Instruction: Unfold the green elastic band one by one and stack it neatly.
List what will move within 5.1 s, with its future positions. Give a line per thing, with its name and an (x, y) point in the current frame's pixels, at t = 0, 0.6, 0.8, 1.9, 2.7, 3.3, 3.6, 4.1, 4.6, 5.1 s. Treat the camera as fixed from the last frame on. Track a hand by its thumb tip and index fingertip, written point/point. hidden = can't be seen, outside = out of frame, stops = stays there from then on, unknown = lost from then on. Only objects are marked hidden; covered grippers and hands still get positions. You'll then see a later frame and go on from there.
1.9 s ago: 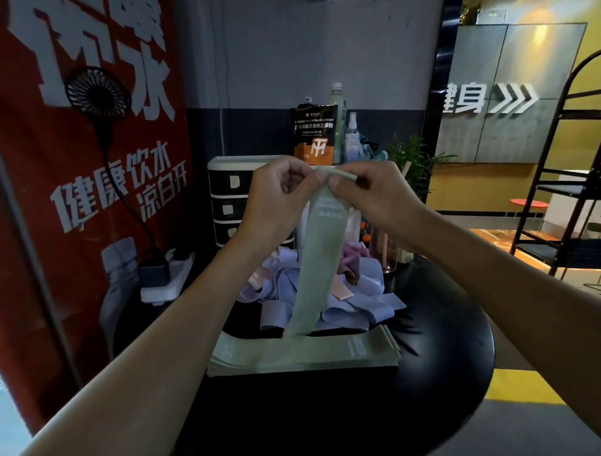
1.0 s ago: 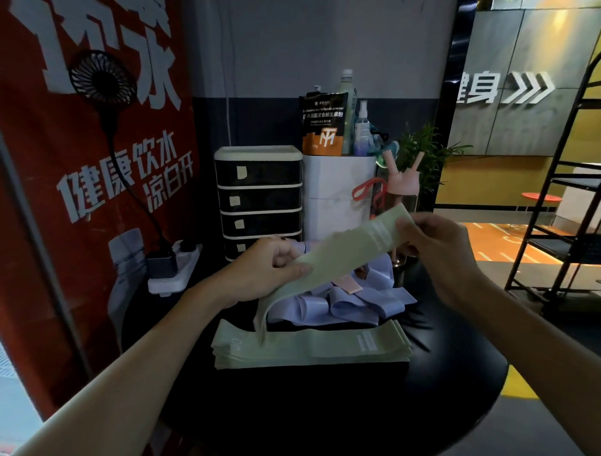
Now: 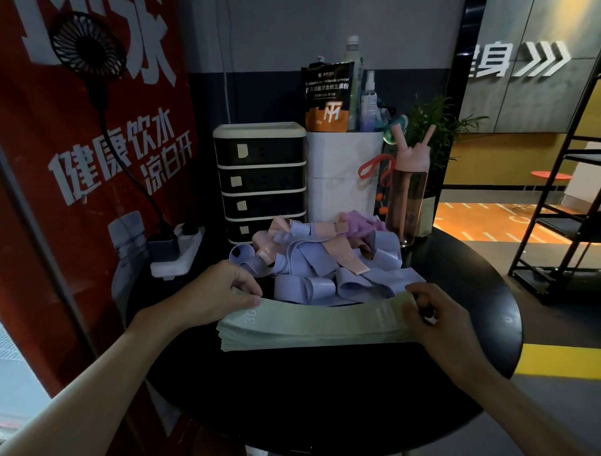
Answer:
tangle of blue, pink and purple bands: (324, 260) (324, 260) (324, 260) (318, 252) (316, 251) (312, 250) (336, 230) (319, 252) (319, 251) (319, 242)
left hand: (261, 300)/(262, 300) (287, 345)/(295, 299) (291, 344)/(297, 316) (312, 272)/(299, 261) (313, 264)/(309, 248) (289, 255)/(288, 236) (286, 257)/(282, 236) (311, 259)/(307, 236) (318, 270)/(316, 250) (313, 261)/(307, 232)
right hand: (403, 307)/(401, 296) (382, 335)/(376, 310) (376, 337)/(376, 314) (310, 236)/(313, 230) (339, 274)/(328, 264) (326, 245)/(324, 237) (358, 170)/(358, 166) (325, 245)/(320, 242) (319, 244)/(327, 220) (307, 247)/(307, 254)

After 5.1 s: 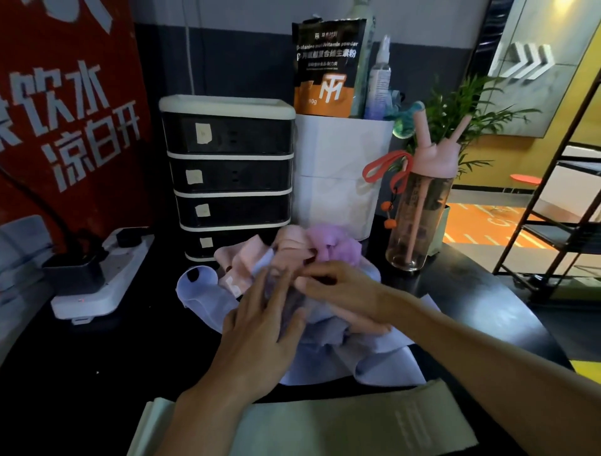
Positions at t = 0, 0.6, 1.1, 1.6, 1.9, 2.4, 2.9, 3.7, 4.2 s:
left hand: (303, 310)/(294, 260) (286, 305)/(290, 282) (280, 309)/(263, 300) (280, 318)/(268, 291) (282, 314)/(269, 298) (280, 310)/(275, 302) (278, 308)/(277, 301) (265, 284)/(273, 282) (246, 347)/(250, 360)
right hand: (294, 281)/(292, 288) (337, 264)/(339, 252) (274, 293)/(268, 245) (345, 231)/(346, 234) (312, 277)/(309, 244) (325, 279)/(330, 258) (334, 265)/(360, 271) (343, 255)/(347, 255) (412, 383)/(407, 393)

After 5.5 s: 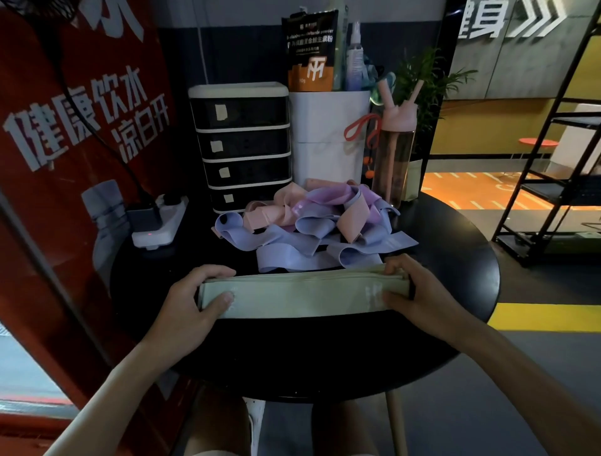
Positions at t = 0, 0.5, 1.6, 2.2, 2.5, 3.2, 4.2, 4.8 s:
stack of green elastic bands: (305, 294) (309, 287) (307, 288) (297, 304) (293, 303) (246, 220) (248, 297) (236, 290)
left hand: (233, 293)/(236, 275) (233, 292)/(237, 265) (230, 299)/(227, 278) (218, 294)/(193, 275) (235, 256)/(212, 213) (256, 249)/(240, 234) (193, 267)/(191, 256) (194, 243)/(200, 251)
right hand: (382, 297)/(384, 279) (388, 291)/(389, 264) (390, 284)/(382, 262) (379, 289)/(376, 286) (344, 280)/(337, 250) (224, 131)/(218, 130) (241, 251)/(230, 243) (211, 256)/(228, 271)

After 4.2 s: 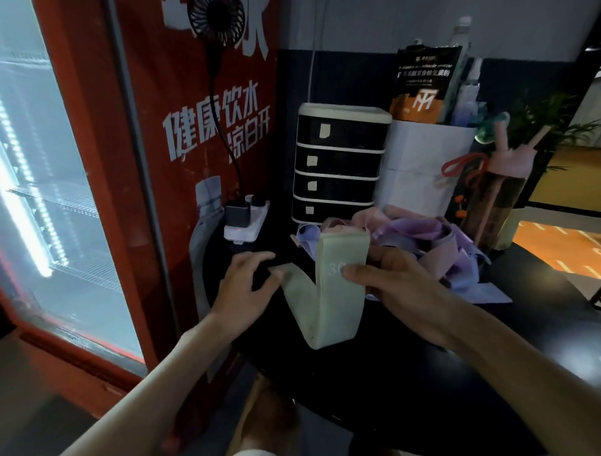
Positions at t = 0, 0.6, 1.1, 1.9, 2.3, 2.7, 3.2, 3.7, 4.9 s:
stack of green elastic bands: (333, 315) (304, 288) (298, 285) (301, 289) (314, 305) (321, 312) (323, 309) (312, 303) (236, 245)
left hand: (282, 271)/(280, 260) (285, 249)/(284, 256) (298, 267)/(282, 255) (279, 306)/(281, 259) (299, 328)/(307, 259) (300, 329)/(322, 286) (290, 335)/(313, 293) (292, 330)/(311, 294) (247, 231)/(240, 231)
right hand: (347, 272)/(330, 260) (297, 265)/(308, 282) (310, 294)/(323, 307) (321, 316)/(324, 293) (325, 342)/(327, 281) (330, 334)/(318, 295) (331, 335)/(319, 306) (331, 335)/(323, 294) (235, 282)/(257, 246)

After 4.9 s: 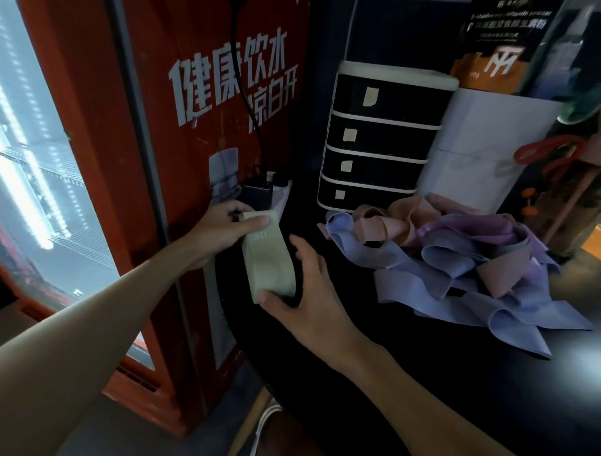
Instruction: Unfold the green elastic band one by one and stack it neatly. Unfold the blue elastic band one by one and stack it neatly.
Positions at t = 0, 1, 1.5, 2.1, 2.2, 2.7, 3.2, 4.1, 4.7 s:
stack of green elastic bands: (269, 259) (273, 263) (276, 274) stops
blue elastic band: (346, 237) (346, 237) (346, 237) (353, 229) (355, 229) (435, 232) (487, 247) (544, 373) (522, 428)
left hand: (269, 220)/(260, 218) (275, 260)/(280, 254) (366, 280)/(369, 270) (402, 261)/(394, 263) (402, 258)/(402, 259) (450, 181)/(456, 179) (548, 126)/(575, 84) (490, 328)/(483, 316) (449, 358)/(430, 345)
right hand: (257, 289)/(284, 242) (354, 303)/(356, 277) (422, 328)/(420, 305) (434, 329)/(419, 308) (432, 328)/(420, 310) (450, 285)/(446, 273) (503, 189)/(500, 212) outside outside

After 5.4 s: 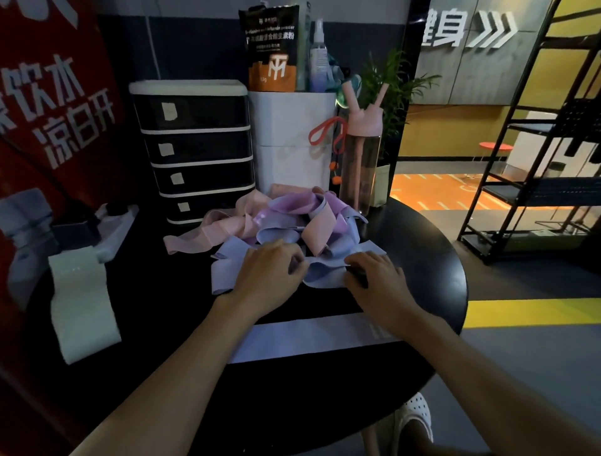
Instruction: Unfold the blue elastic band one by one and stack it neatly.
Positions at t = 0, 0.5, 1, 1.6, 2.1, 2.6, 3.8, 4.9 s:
blue elastic band: (327, 270) (325, 270) (333, 282) (324, 265) (311, 289) (294, 331) (298, 335) (300, 335)
blue elastic band: (230, 273) (230, 273) (230, 273) (230, 273) (230, 273) (230, 273) (230, 273) (279, 259)
left hand: (307, 260)/(303, 266) (301, 269)/(310, 265) (324, 270)/(333, 261) (305, 254)/(297, 263) (256, 274)/(256, 270) (224, 314)/(231, 314) (235, 357)/(242, 337) (239, 289)/(236, 268)
right hand: (346, 269)/(341, 264) (341, 274)/(339, 268) (341, 278)/(339, 274) (359, 261)/(352, 258) (350, 282)/(355, 275) (355, 327)/(334, 309) (366, 342)/(362, 320) (334, 254)/(333, 247)

